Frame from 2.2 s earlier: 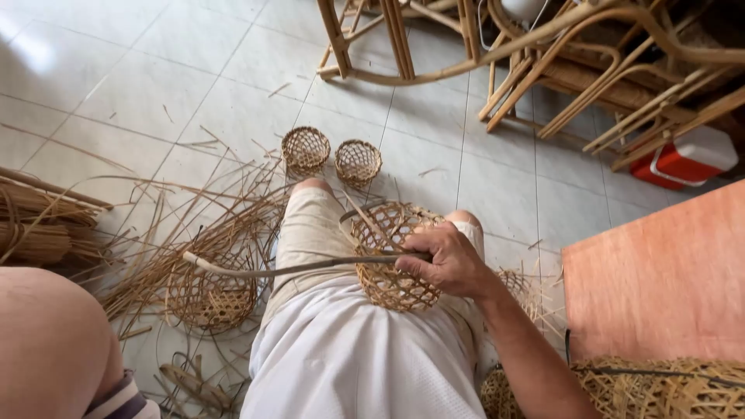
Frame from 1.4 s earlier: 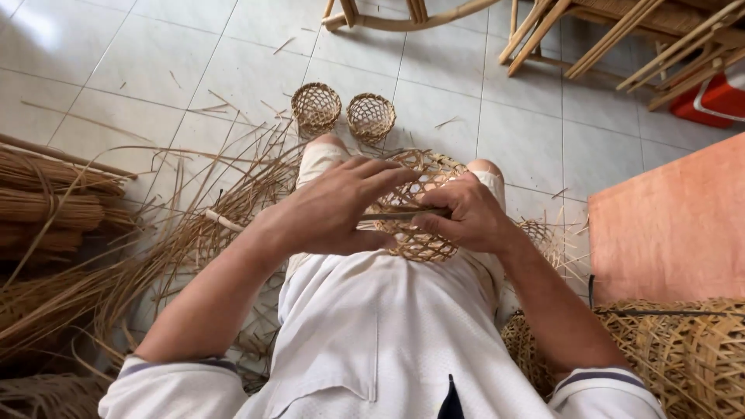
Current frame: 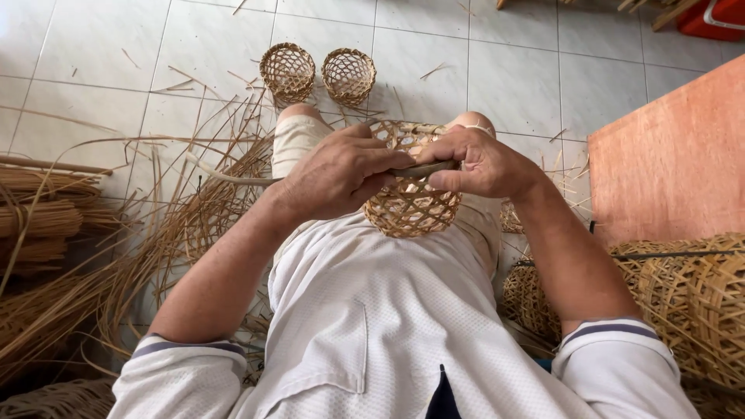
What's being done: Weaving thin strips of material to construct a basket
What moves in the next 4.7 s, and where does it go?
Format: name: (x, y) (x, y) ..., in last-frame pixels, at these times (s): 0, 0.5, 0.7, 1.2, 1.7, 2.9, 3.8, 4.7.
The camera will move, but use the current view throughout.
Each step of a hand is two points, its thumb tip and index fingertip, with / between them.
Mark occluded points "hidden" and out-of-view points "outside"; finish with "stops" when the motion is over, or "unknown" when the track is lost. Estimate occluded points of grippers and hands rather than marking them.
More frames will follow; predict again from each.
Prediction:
open-weave basket with unfinished rim: (412, 180) (410, 175) (413, 174) (414, 180) (412, 175) (437, 166) (449, 170) (448, 171)
long thin binding strip: (369, 146) (369, 146) (369, 146) (369, 146) (369, 146) (302, 152) (306, 160) (300, 142)
left hand: (395, 178)/(413, 163) (389, 184)/(404, 163) (388, 205)/(388, 187) (388, 226)/(392, 213) (405, 242)/(423, 212) (436, 197)/(423, 192) (439, 184)/(433, 185) (416, 166)/(410, 167)
right hand: (428, 185)/(419, 180) (439, 175)/(416, 177) (453, 187)/(437, 179) (454, 180)/(437, 187) (452, 190)/(436, 189) (454, 220)/(443, 212) (469, 217)/(465, 204) (467, 228)/(469, 208)

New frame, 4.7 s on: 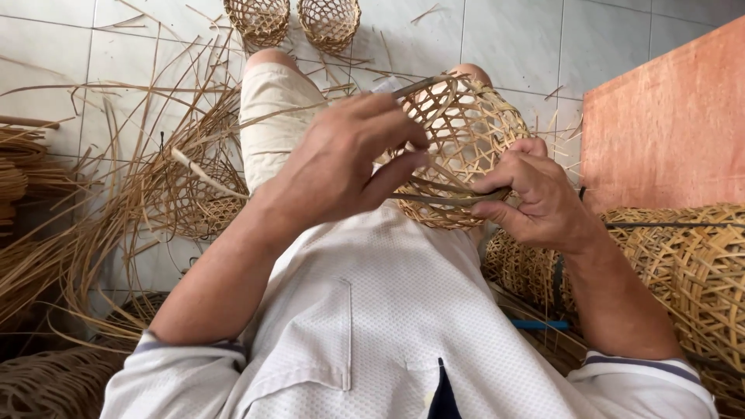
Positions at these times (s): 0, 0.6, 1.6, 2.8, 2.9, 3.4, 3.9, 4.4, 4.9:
long thin binding strip: (285, 112) (302, 96) (304, 100) (309, 103) (311, 102) (312, 105) (310, 110) (304, 118) (307, 134)
left hand: (425, 152)/(417, 152) (424, 199)/(434, 176) (412, 205)/(427, 189) (426, 196)/(437, 181) (428, 196)/(443, 176) (445, 212)/(456, 188) (448, 202)/(445, 182) (451, 207)/(442, 179) (446, 188)/(445, 176)
right hand: (473, 214)/(477, 192) (477, 220)/(482, 190) (473, 221)/(478, 197) (479, 214)/(484, 196) (479, 212)/(484, 194) (470, 219)/(479, 196) (471, 213)/(478, 197) (474, 219)/(484, 202) (485, 216)/(491, 200)

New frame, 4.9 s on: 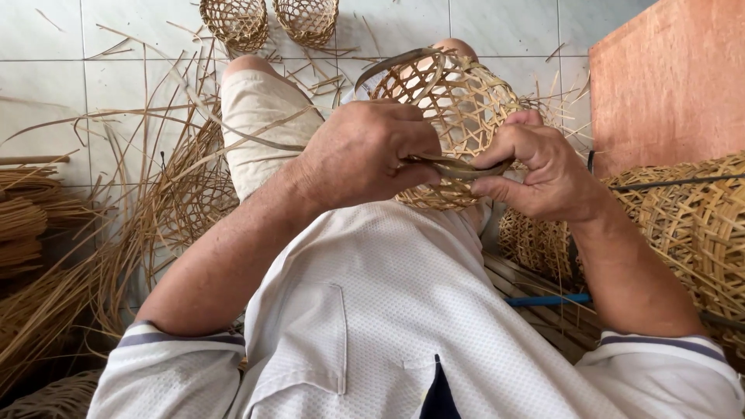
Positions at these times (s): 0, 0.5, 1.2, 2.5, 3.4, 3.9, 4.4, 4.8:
open-weave basket with unfinished rim: (445, 128) (440, 142) (448, 144) (449, 159) (444, 155) (459, 159) (441, 156) (439, 156)
long thin binding strip: (274, 126) (278, 131) (274, 127) (297, 138) (397, 133) (403, 142) (381, 128) (371, 151)
left hand: (429, 171)/(425, 158) (443, 173)/(429, 164) (448, 170)/(421, 166) (432, 153)/(424, 143) (432, 178)/(444, 163) (423, 177)/(440, 163) (417, 164)/(435, 142) (348, 135)/(323, 128)
right hand: (474, 197)/(477, 179) (499, 175)/(491, 164) (504, 174)/(480, 135) (497, 156)/(462, 141) (488, 152)/(459, 143) (560, 105)/(515, 81) (468, 172)/(443, 148) (467, 176)/(442, 155)

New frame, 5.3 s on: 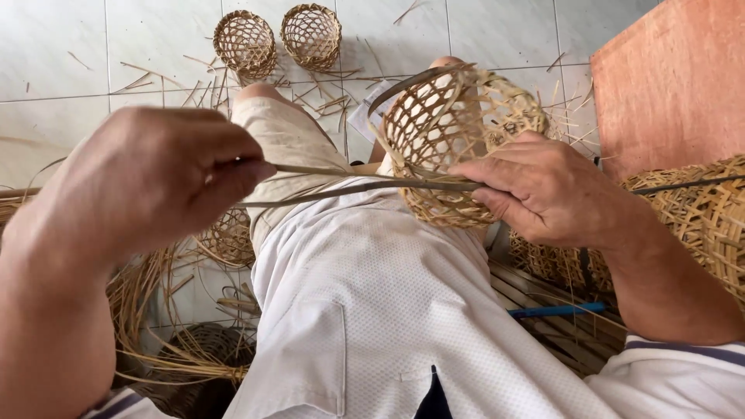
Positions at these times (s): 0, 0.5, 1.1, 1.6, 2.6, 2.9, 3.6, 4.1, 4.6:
open-weave basket with unfinished rim: (463, 144) (471, 145) (469, 146) (479, 140) (470, 144) (478, 144) (476, 146) (472, 151) (474, 154)
long thin binding strip: (314, 171) (291, 264) (267, 260) (271, 258) (258, 203) (259, 215) (251, 204) (269, 228) (262, 238)
left hand: (254, 176)/(254, 178) (183, 279)/(217, 265) (165, 236)/(163, 207) (171, 211)/(158, 177) (180, 208)/(182, 199) (184, 233)/(189, 222) (170, 199)/(163, 193) (209, 231)/(210, 236) (251, 263)/(251, 226)
right hand: (480, 199)/(457, 175) (486, 226)/(464, 199) (477, 246)/(455, 220) (483, 241)/(461, 217) (513, 184)/(487, 168) (517, 179)/(493, 163) (515, 171)/(489, 157) (512, 172)/(487, 158) (506, 163)/(478, 157)

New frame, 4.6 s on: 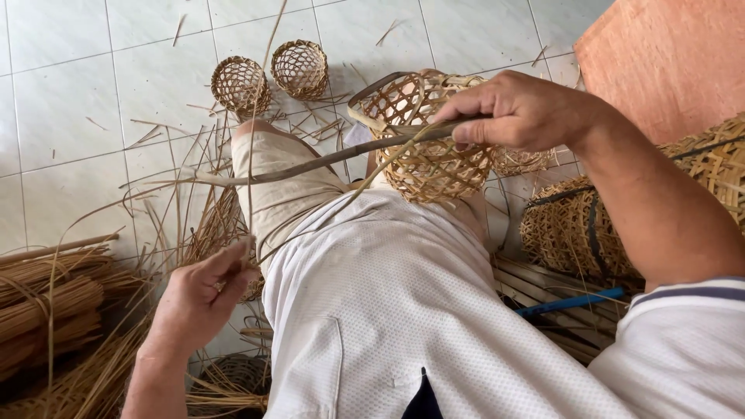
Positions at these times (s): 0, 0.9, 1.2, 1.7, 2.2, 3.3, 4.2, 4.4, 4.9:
open-weave basket with unfinished rim: (431, 137) (431, 138) (429, 132) (419, 135) (419, 126) (423, 126) (423, 161) (421, 164) (425, 176)
long thin binding strip: (258, 250) (344, 97) (323, 130) (317, 177) (352, 195) (315, 89) (293, 137) (312, 130) (328, 95)
left hand: (251, 274)/(248, 240) (399, 149)/(398, 149) (394, 132)/(388, 140) (398, 183)/(396, 173) (382, 185)/(390, 175) (234, 45)/(234, 40) (271, 128)/(271, 112) (321, 132)/(321, 113) (382, 142)/(380, 138)
right hand: (461, 140)/(436, 140) (442, 132)/(438, 138) (440, 130)/(426, 133) (429, 152)/(427, 164) (433, 182)/(417, 176) (440, 195)/(415, 186) (447, 184)/(450, 178) (442, 186)/(449, 183) (443, 209)/(444, 205)

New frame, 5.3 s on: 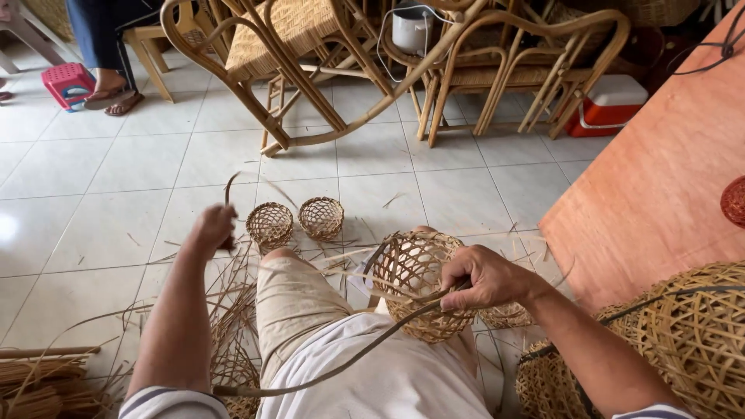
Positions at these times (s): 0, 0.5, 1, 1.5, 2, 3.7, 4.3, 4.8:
open-weave basket with unfinished rim: (424, 285) (421, 288) (413, 285) (408, 279) (417, 282) (423, 270) (426, 246) (427, 246)
long thin binding strip: (274, 192) (475, 214) (469, 210) (230, 179) (381, 203) stops
left hand: (235, 214)/(237, 222) (391, 265)/(424, 254) (420, 288)/(434, 259) (150, 145)/(134, 135) (178, 244)/(156, 221) (208, 341)/(227, 326) (402, 274)/(397, 247) (404, 269)/(407, 254)
right hand: (440, 308)/(452, 305) (424, 312)/(435, 309) (426, 317)/(432, 310) (429, 317)/(441, 312) (427, 316)/(437, 312) (435, 272)/(439, 267) (435, 284)/(451, 276) (451, 291)/(459, 279)

